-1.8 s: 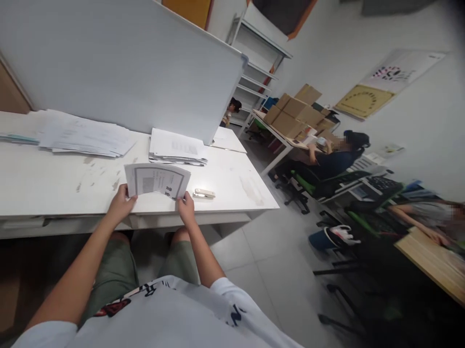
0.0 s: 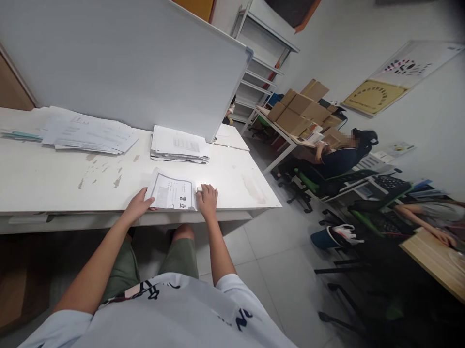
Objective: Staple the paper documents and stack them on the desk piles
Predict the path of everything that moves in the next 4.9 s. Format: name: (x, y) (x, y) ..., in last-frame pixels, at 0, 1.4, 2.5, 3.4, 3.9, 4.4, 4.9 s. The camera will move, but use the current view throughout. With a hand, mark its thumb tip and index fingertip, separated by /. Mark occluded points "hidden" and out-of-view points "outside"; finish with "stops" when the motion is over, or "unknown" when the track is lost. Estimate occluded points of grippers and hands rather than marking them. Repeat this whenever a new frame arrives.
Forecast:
bordered certificate document: (171, 193) (173, 193) (173, 188) (173, 191) (177, 192) (177, 191) (181, 137)
left hand: (155, 198)/(156, 190) (155, 199)/(157, 191) (153, 194)/(154, 189) (155, 196)/(154, 190) (161, 197)/(161, 189) (161, 195)/(160, 187) (167, 145)/(165, 140)
right hand: (200, 193)/(200, 186) (199, 194)/(200, 186) (208, 198)/(203, 188) (207, 197)/(202, 186) (204, 200)/(197, 191) (204, 195)/(198, 193) (201, 189)/(201, 193)

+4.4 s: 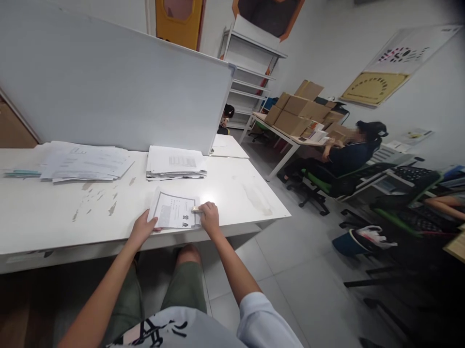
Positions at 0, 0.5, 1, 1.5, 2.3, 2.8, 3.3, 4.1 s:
bordered certificate document: (175, 212) (176, 156) (181, 161) stops
white document with faint text: (91, 161) (91, 161) (99, 165) (106, 167) (123, 202) (138, 235) (124, 236) (132, 244)
left hand: (159, 218)/(158, 209) (163, 164)/(161, 160) (127, 175)/(107, 167) (120, 186)/(114, 175) (134, 218)/(137, 212) (145, 257)/(158, 241) (92, 253)/(83, 244) (113, 255)/(110, 250)
right hand: (205, 212)/(199, 211) (201, 207)/(202, 210) (201, 209)/(202, 213) (202, 209)/(202, 213) (204, 211)/(204, 210) (174, 238)/(172, 239) (173, 228)/(170, 219) (160, 228)/(167, 214)

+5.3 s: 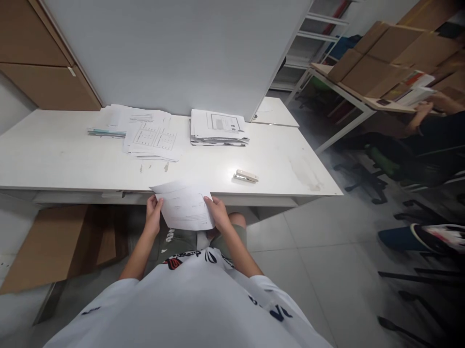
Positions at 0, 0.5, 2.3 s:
white document with faint text: (184, 205) (187, 175) (209, 179)
left hand: (161, 196)/(160, 195) (157, 170)/(148, 165) unknown
right hand: (205, 196)/(203, 199) (208, 173)/(207, 173) (227, 186)/(235, 170)

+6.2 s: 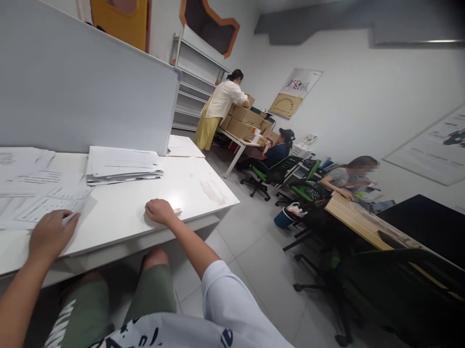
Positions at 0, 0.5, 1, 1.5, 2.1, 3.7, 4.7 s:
document with printed tables: (51, 208) (92, 227) (92, 225) (94, 228) (104, 234) (85, 230) (95, 218)
left hand: (81, 215)/(82, 208) (122, 240)/(119, 235) (52, 222)/(22, 213) (40, 225)/(30, 227) (26, 227)/(20, 216) (46, 241)/(49, 228) (47, 243)/(53, 232)
right hand: (145, 207)/(148, 211) (125, 226)/(123, 229) (119, 230)/(121, 226) (121, 238)/(121, 230) (125, 239)/(126, 233) (126, 223)/(122, 221) (135, 212)/(140, 207)

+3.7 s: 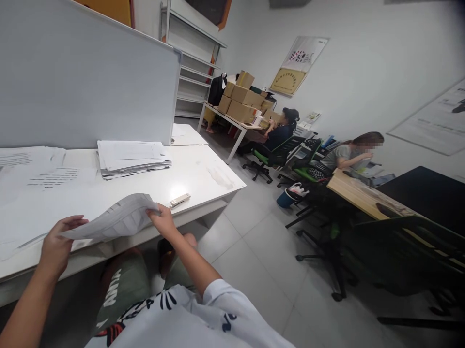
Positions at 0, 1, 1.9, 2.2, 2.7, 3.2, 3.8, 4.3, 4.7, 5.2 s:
document with printed tables: (116, 218) (120, 209) (131, 214) (142, 223) (157, 221) (157, 224) (115, 207) (137, 155) (137, 159) (137, 159)
plain white paper sheets: hidden hidden (51, 211) (51, 211) (51, 211) (51, 211) (51, 211) (51, 211) (56, 226) (68, 243)
left hand: (83, 231)/(81, 220) (83, 233)/(85, 224) (109, 229)/(105, 224) (119, 238)/(116, 235) (142, 234)/(136, 230) (145, 236)/(140, 230) (101, 214)/(91, 210) (128, 157)/(119, 151) (107, 251)/(92, 235) (86, 264)/(85, 239)
right hand: (148, 211)/(144, 209) (153, 202)/(157, 196) (164, 216)/(163, 206) (170, 223)/(172, 214) (192, 210)/(192, 205) (165, 195)/(169, 190) (189, 185)/(185, 185) (188, 189)/(185, 194) (191, 191)/(188, 193) (119, 254)/(114, 263)

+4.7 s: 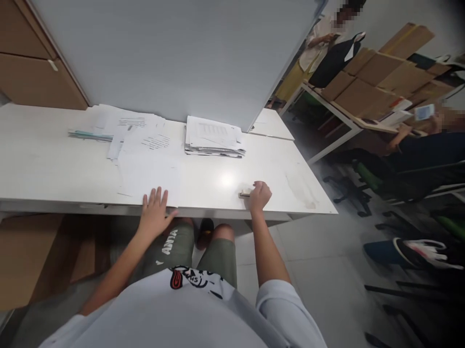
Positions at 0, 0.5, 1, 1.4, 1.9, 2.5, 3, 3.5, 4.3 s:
plain white paper sheets: (150, 177) (155, 193) (196, 209) (203, 208) (199, 203) (198, 239) (197, 221) (206, 223) (205, 202)
left hand: (174, 208)/(167, 191) (160, 211)/(163, 192) (174, 225)/(177, 204) (164, 217)/(175, 210) (172, 208)/(165, 203) (180, 193)/(178, 186) (189, 240)/(191, 228) (185, 232)/(180, 223) (175, 200)/(175, 195)
right hand: (261, 186)/(255, 185) (184, 219)/(178, 222) (208, 224)/(210, 220) (222, 216)/(224, 213) (221, 215)/(222, 209) (227, 198)/(225, 196) (210, 229)/(209, 226) (217, 224)/(217, 226) (223, 198)/(225, 194)

